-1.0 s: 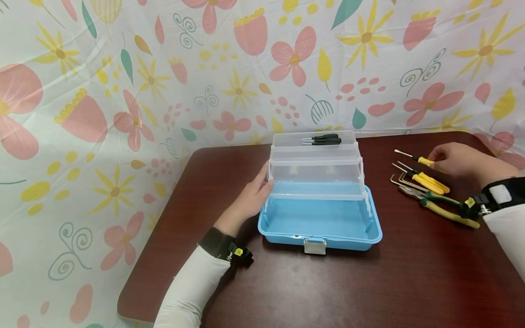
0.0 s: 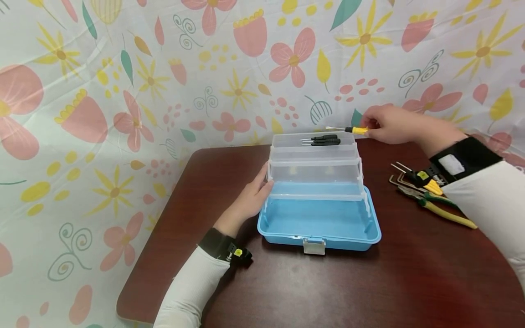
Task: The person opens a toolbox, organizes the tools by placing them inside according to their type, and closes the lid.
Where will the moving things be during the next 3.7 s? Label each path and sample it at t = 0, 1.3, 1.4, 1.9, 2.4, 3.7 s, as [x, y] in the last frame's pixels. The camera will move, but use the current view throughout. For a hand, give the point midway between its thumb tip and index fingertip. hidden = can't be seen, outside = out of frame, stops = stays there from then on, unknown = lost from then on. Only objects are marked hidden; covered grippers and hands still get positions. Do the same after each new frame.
yellow-handled flathead screwdriver: [354, 129] [315, 148] stops
right hand: [372, 131] [330, 149] [330, 150] [331, 151] [332, 151] [381, 160]

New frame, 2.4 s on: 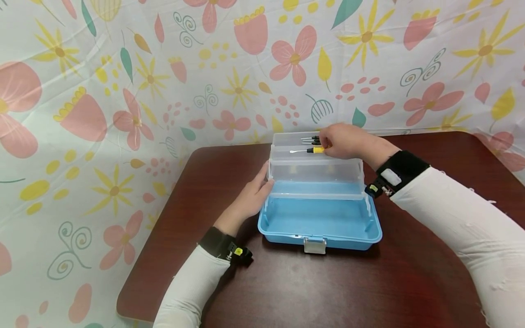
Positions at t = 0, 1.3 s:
right hand: [333, 150] [382, 159]

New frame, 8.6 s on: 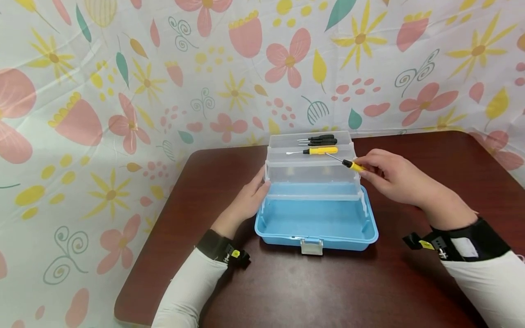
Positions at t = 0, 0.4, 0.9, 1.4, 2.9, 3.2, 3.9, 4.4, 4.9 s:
yellow-handled screwdriver: [354, 167] [345, 163] [327, 143] [315, 142] [309, 152] stops
right hand: [366, 170] [355, 168] [338, 149] [326, 145] [318, 154] [320, 153] [324, 154] stops

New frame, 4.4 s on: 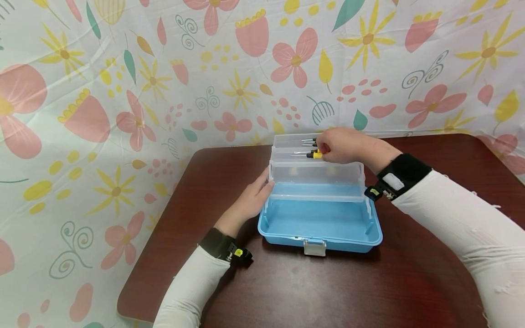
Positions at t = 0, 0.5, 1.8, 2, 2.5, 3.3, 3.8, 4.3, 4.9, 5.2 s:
right hand: [332, 156] [332, 157] [389, 157] [401, 161] [420, 165] [427, 178] stops

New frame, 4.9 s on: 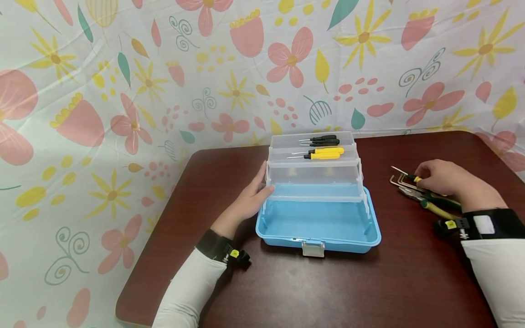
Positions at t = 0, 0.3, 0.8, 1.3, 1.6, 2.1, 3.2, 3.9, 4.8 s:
yellow-handled screwdriver: [418, 179] [418, 177] [415, 183] [415, 181] [416, 181] [418, 178] [412, 162] [398, 155] [376, 155]
right hand: [427, 181] [427, 178] [427, 178] [423, 183] [424, 183] [428, 181] [418, 164] [403, 156] [384, 158]

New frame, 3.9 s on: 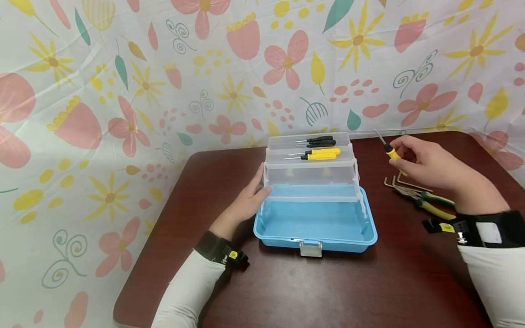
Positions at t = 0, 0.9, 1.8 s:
yellow-handled screwdriver: [393, 155] [372, 155] [329, 142]
right hand: [398, 156] [379, 157] [341, 147]

